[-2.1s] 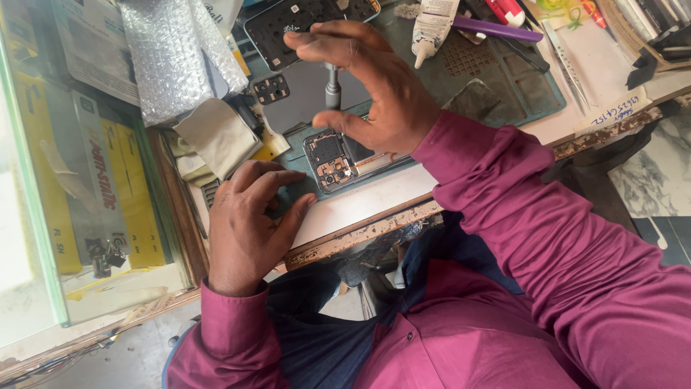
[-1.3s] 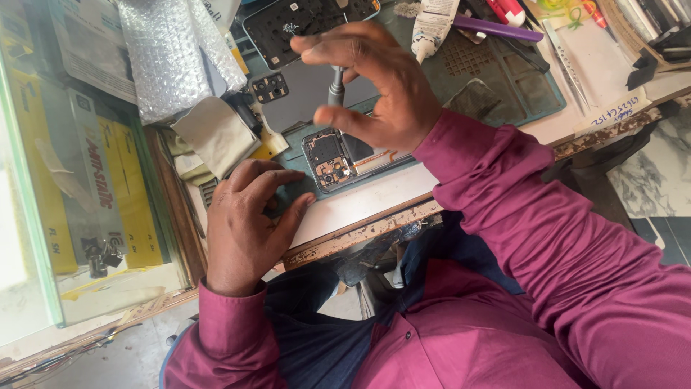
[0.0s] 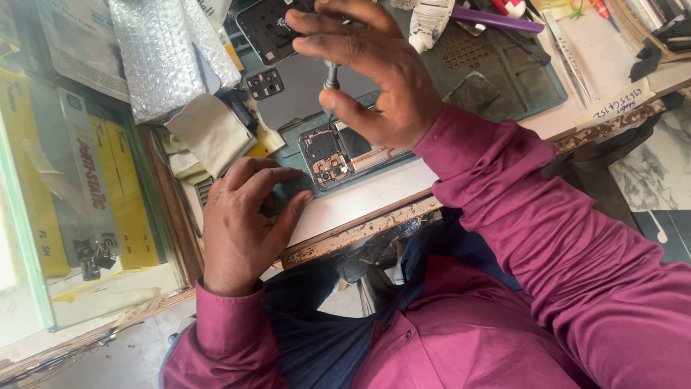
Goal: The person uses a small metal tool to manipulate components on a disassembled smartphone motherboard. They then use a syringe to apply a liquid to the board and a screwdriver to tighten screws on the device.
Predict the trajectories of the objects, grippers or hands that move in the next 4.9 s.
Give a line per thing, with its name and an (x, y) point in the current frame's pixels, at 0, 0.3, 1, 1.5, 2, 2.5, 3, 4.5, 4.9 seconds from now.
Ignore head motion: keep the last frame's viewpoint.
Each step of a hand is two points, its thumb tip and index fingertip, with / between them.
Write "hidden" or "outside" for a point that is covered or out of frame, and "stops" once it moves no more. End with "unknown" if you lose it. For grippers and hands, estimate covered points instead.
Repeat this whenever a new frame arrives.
gray precision screwdriver: (330, 86) (332, 85) (332, 88) (348, 107) (349, 124) stops
right hand: (316, 99)/(302, 45) (314, 101)/(299, 46) (315, 105)/(302, 47) (331, 120)/(332, 58) (331, 141)/(328, 79) (329, 151)/(331, 76) (333, 141)/(329, 84) (368, 128)/(335, 69) (345, 133)/(328, 74)

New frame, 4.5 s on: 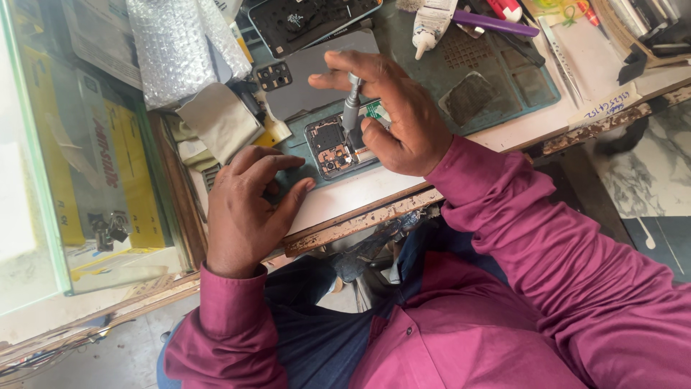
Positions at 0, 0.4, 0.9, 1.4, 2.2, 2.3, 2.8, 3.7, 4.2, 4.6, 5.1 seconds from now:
gray precision screwdriver: (351, 111) (349, 110) (350, 115) (348, 112) (350, 111) (353, 112) (353, 122) (350, 130) (355, 125) stops
right hand: (369, 118)/(341, 58) (348, 122)/(335, 63) (333, 136)/(332, 72) (335, 132)/(332, 66) (336, 127)/(335, 65) (337, 129)/(338, 68) (339, 139)/(331, 81) (332, 148)/(326, 90) (342, 139)/(332, 90) (353, 136)/(333, 94) (344, 145)/(334, 78)

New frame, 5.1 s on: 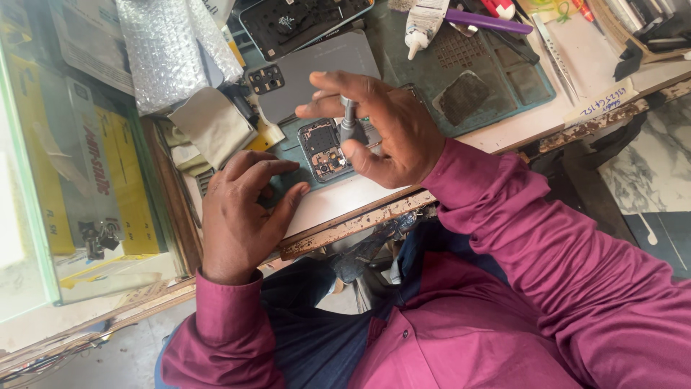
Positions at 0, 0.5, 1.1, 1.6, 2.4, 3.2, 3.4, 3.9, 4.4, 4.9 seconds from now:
gray precision screwdriver: (349, 128) (344, 125) (353, 129) (345, 130) (345, 123) (351, 109) (327, 120) (319, 131) stops
right hand: (338, 146)/(326, 80) (330, 145)/(322, 79) (343, 139)/(330, 95) (329, 153)/(321, 90) (336, 139)/(323, 84) (328, 130)/(336, 60) (313, 140)/(315, 70) (306, 154)/(298, 90) (305, 162)/(295, 109) (311, 151)/(290, 107)

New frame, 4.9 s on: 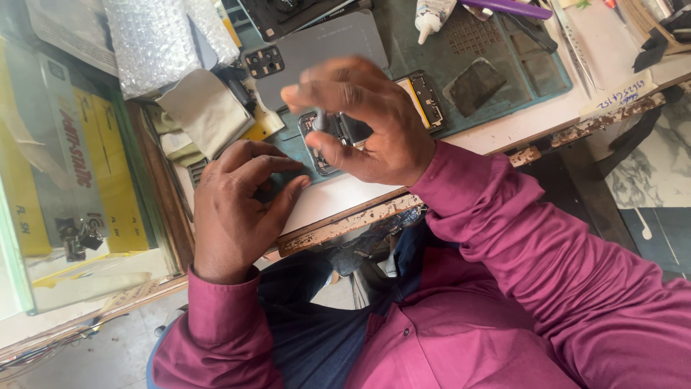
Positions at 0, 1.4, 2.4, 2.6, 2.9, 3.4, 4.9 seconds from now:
gray precision screwdriver: (321, 124) (322, 123) (321, 124) (321, 124) (320, 125) (320, 127) (309, 134)
left hand: (306, 182)/(296, 168) (272, 177)/(274, 170) (279, 187)/(279, 186) (289, 206)/(282, 210) (341, 286)/(319, 251) (329, 219)/(312, 204) (319, 225)/(307, 213)
right hand: (314, 141)/(293, 92) (329, 136)/(305, 72) (330, 139)/(305, 75) (327, 142)/(303, 76) (321, 140)/(300, 80) (334, 133)/(291, 85) (317, 148)/(288, 86)

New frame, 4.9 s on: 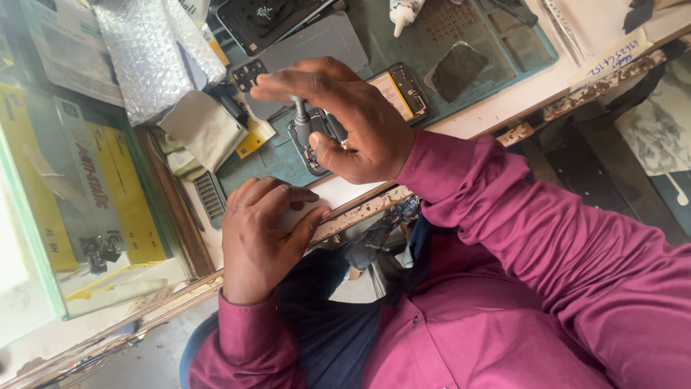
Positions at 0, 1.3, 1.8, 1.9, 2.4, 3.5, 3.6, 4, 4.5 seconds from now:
gray precision screwdriver: (302, 124) (296, 135) (305, 133) (302, 133) (301, 132) (303, 130) (305, 130) (306, 128) (311, 111)
right hand: (313, 137)/(275, 81) (295, 153)/(264, 100) (289, 161)/(266, 99) (293, 156)/(269, 98) (293, 146)/(269, 95) (296, 148)/(273, 90) (295, 149)/(274, 93) (296, 153)/(277, 89) (296, 132)/(289, 64)

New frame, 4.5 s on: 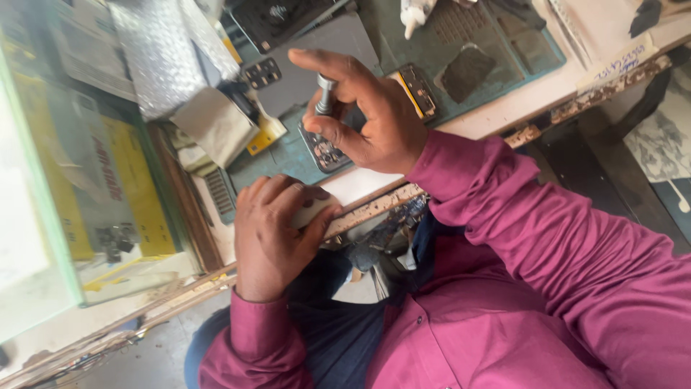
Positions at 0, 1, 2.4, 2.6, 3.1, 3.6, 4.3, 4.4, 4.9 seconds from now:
gray precision screwdriver: (323, 108) (296, 73) (296, 72) (296, 75) (294, 80) (286, 80) (286, 81) (280, 84) (285, 91)
left hand: (337, 211)/(318, 198) (338, 204)/(322, 191) (337, 206)/(319, 194) (336, 206)/(319, 194) (336, 208)/(318, 196) (479, 383)/(546, 383) (558, 379)/(597, 381) (563, 388)/(601, 388) (409, 252)/(414, 245)
right hand: (307, 129)/(303, 61) (287, 99)/(270, 33) (301, 81)/(262, 31) (307, 77)/(269, 28) (319, 78)/(265, 31) (301, 92)/(260, 30) (290, 99)/(259, 36) (286, 103)/(252, 42) (283, 109)/(252, 56)

